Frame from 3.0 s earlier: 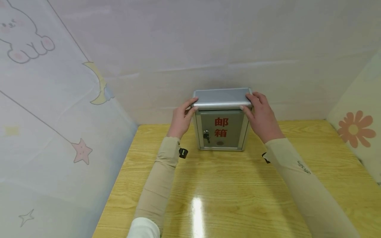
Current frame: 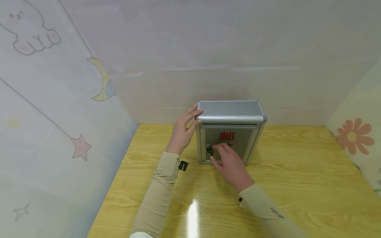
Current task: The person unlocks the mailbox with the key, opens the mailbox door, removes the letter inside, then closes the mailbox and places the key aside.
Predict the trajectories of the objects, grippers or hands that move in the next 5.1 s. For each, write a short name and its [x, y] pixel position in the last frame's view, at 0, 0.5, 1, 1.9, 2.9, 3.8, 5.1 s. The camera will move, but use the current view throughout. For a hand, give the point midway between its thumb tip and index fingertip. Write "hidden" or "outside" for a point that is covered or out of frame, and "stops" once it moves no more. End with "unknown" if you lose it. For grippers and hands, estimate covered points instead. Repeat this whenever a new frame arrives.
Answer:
bunch of small black keys: [210, 150] [210, 151] [210, 151] [210, 149] [209, 149] [214, 160] [225, 174]
right hand: [216, 153] [212, 152] [211, 151] [213, 152] [213, 153] [218, 163] [230, 179]

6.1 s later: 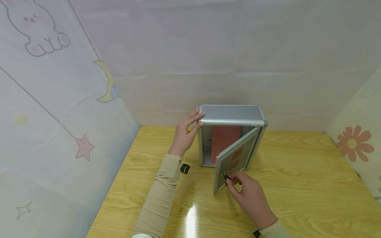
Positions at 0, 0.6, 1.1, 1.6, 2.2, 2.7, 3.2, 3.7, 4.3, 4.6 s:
right hand: [232, 183] [243, 153] [228, 151] [249, 163] [280, 167] [301, 162] [311, 156] [314, 154] [280, 157] [256, 163]

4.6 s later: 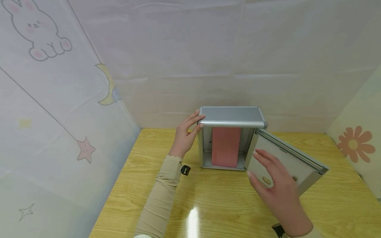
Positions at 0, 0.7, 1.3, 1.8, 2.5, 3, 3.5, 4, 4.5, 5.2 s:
pink envelope: [226, 147] [226, 147] [226, 147] [226, 147] [224, 145] [223, 145] [221, 145] [221, 146] [225, 150] [221, 168]
right hand: [255, 163] [242, 161] [239, 155] [234, 156] [238, 154] [238, 149] [237, 151] [235, 152] [242, 156] [245, 173]

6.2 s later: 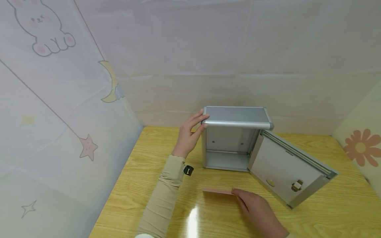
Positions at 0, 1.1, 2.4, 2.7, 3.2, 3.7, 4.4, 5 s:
pink envelope: [226, 192] [234, 203] [233, 200] stops
right hand: [238, 197] [235, 216] [232, 211] [233, 200] [246, 177] [272, 165] [289, 160] [277, 167]

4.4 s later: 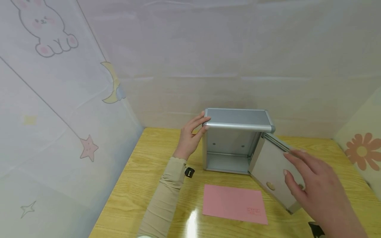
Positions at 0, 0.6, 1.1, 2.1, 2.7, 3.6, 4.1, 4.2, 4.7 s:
right hand: [290, 163] [279, 169] [252, 171] [228, 150] [225, 139] [224, 135] [227, 144] [228, 148] [221, 159]

